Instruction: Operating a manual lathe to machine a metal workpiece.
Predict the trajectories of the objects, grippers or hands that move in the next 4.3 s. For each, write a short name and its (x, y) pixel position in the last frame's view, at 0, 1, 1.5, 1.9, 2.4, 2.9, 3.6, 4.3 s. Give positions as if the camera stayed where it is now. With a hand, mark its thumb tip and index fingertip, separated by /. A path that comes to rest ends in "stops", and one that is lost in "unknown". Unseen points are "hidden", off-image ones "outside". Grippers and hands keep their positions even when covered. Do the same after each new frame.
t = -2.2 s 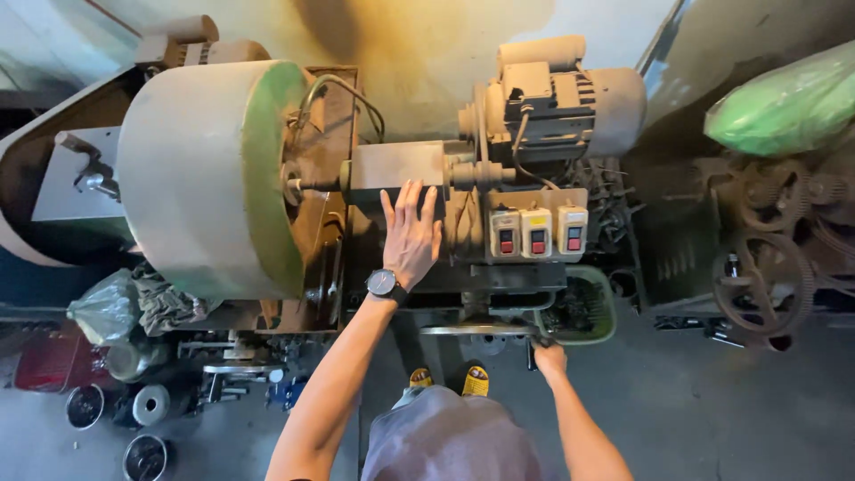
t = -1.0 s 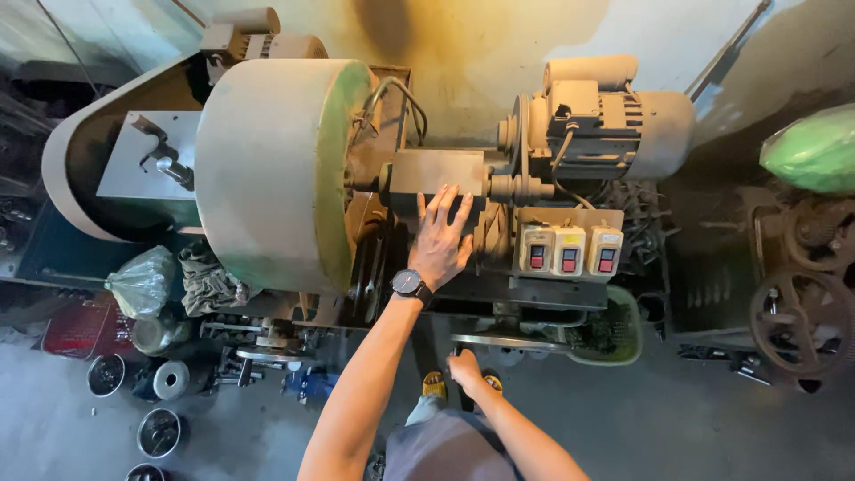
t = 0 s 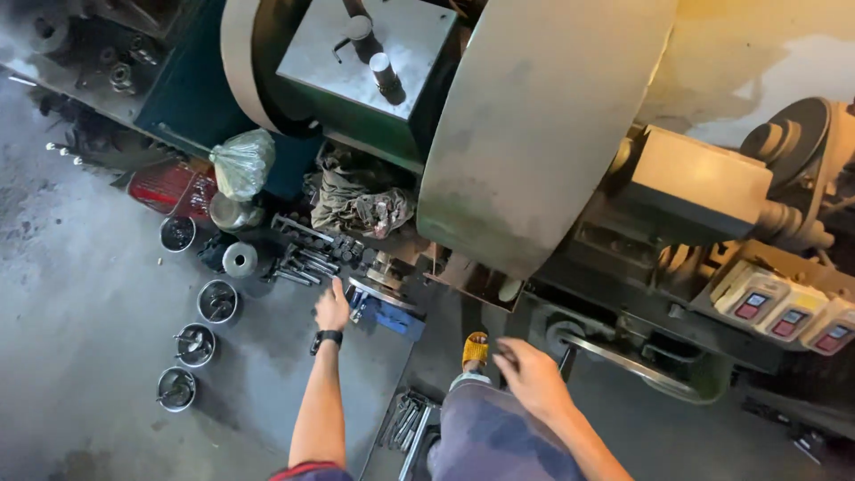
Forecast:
large metal handwheel with crank handle: (631, 365) (631, 365) (631, 365) (631, 365) (631, 365) (631, 365) (598, 371) (601, 364)
small metal handwheel with crank handle: (382, 293) (374, 302) (379, 291) (379, 288) (382, 297) (380, 300) (402, 306) (383, 298)
sliding spindle carriage with motor: (697, 184) (697, 184) (697, 184) (697, 184) (697, 184) (697, 184) (697, 184) (647, 195)
left hand: (339, 281)/(332, 289) (349, 306)/(348, 308) (377, 314)/(375, 314) (377, 283)/(346, 284) (360, 275)/(348, 280) (351, 269)/(351, 286) (498, 344)/(494, 338) (365, 304)/(340, 305)
right hand: (499, 359)/(502, 342) (448, 336)/(450, 316) (442, 332)/(443, 314) (442, 329)/(445, 311) (446, 330)/(448, 311) (450, 332)/(452, 314) (537, 369)/(538, 364) (635, 403)/(631, 411)

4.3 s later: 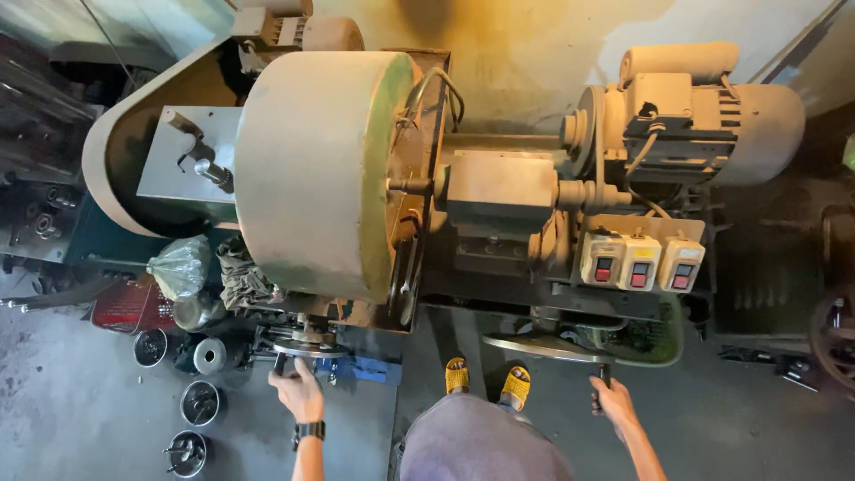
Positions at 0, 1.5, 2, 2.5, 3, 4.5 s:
small metal handwheel with crank handle: (307, 347) (328, 345) (328, 341) (329, 340) (310, 350) (311, 373)
sliding spindle carriage with motor: (501, 184) (504, 183) (504, 183) (504, 183) (504, 183) (482, 187)
left hand: (300, 358)/(279, 366) (309, 333)/(291, 339) (307, 332)/(294, 339) (309, 330)/(293, 338) (308, 351)/(274, 364) (503, 262)/(503, 211)
right hand: (590, 377)/(591, 386) (379, 364)/(371, 325) (378, 359)/(369, 322) (381, 359)/(372, 321) (479, 360)/(487, 332) (537, 376)/(539, 384)

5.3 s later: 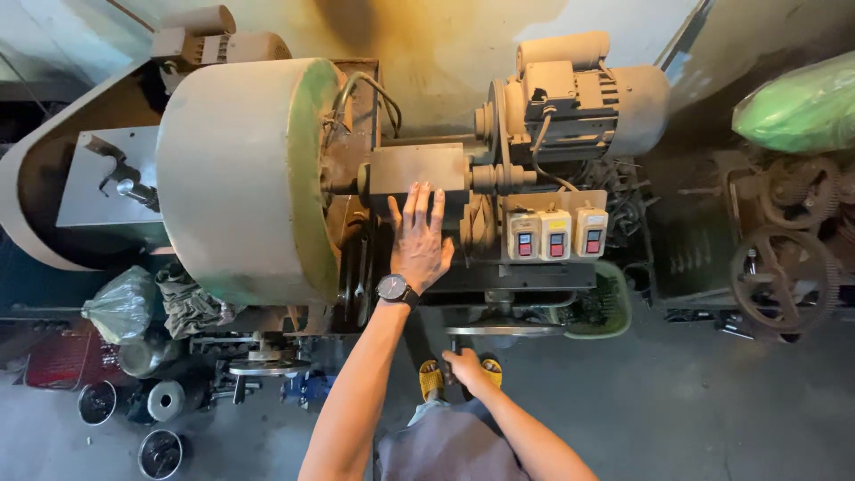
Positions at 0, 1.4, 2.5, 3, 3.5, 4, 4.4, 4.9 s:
right hand: (445, 351)/(448, 363) (444, 351)/(449, 362) (443, 351)/(447, 362) (543, 349)/(546, 358) (466, 351)/(468, 361) (505, 352)/(509, 361) (548, 347)/(554, 357) (446, 347)/(449, 357)

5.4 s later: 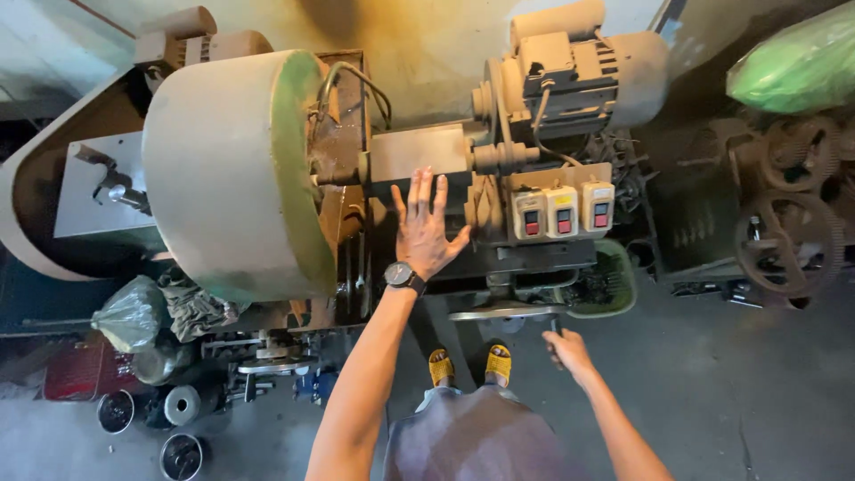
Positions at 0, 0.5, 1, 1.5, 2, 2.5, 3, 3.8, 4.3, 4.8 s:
right hand: (544, 334)/(548, 343) (505, 343)/(508, 350) (479, 344)/(482, 352) (555, 339)/(560, 347) (452, 346)/(456, 357) (554, 342)/(559, 352) (482, 347)/(483, 357) (554, 339)/(558, 349) (466, 346)/(469, 353) (528, 345)/(534, 353)

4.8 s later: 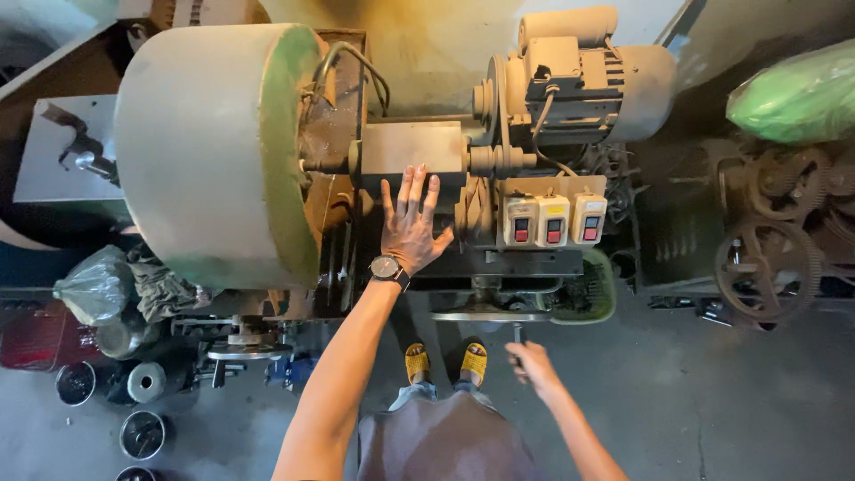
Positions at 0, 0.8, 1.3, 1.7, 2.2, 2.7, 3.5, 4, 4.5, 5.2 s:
large metal handwheel with crank handle: (490, 315) (486, 313) (485, 316) (488, 312) (497, 313) (491, 315) (489, 317) (485, 319) (491, 315) (498, 299)
right hand: (507, 344)/(512, 353) (436, 339)/(439, 347) (515, 345)/(518, 350) (535, 338)/(542, 344) (433, 340)/(436, 351) (527, 341)/(530, 349) (437, 342)/(440, 350) (532, 341)/(535, 350) (451, 342)/(452, 350) (526, 344)/(523, 353)

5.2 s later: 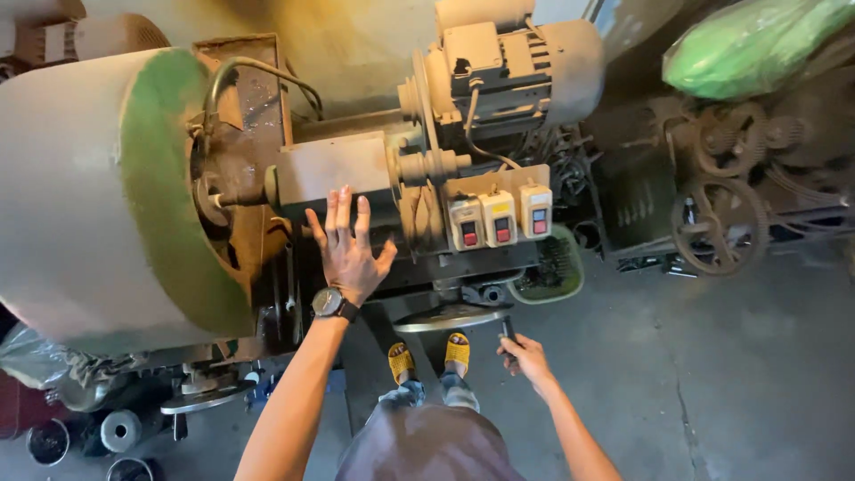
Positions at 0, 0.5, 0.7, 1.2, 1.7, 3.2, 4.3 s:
sliding spindle carriage with motor: (334, 174) (366, 162) (367, 172) (357, 166) stops
left hand: (390, 241)/(363, 198) (414, 254)/(395, 196) (418, 251)/(399, 198) (419, 238)/(396, 192) (370, 341)/(357, 315) (478, 281)/(479, 244) (486, 292)/(475, 252)
right hand: (501, 342)/(500, 350) (436, 349)/(445, 338) (431, 358)/(435, 349) (545, 348)/(540, 346) (281, 177)/(260, 160) (516, 275)/(523, 248) (531, 284)/(536, 267)

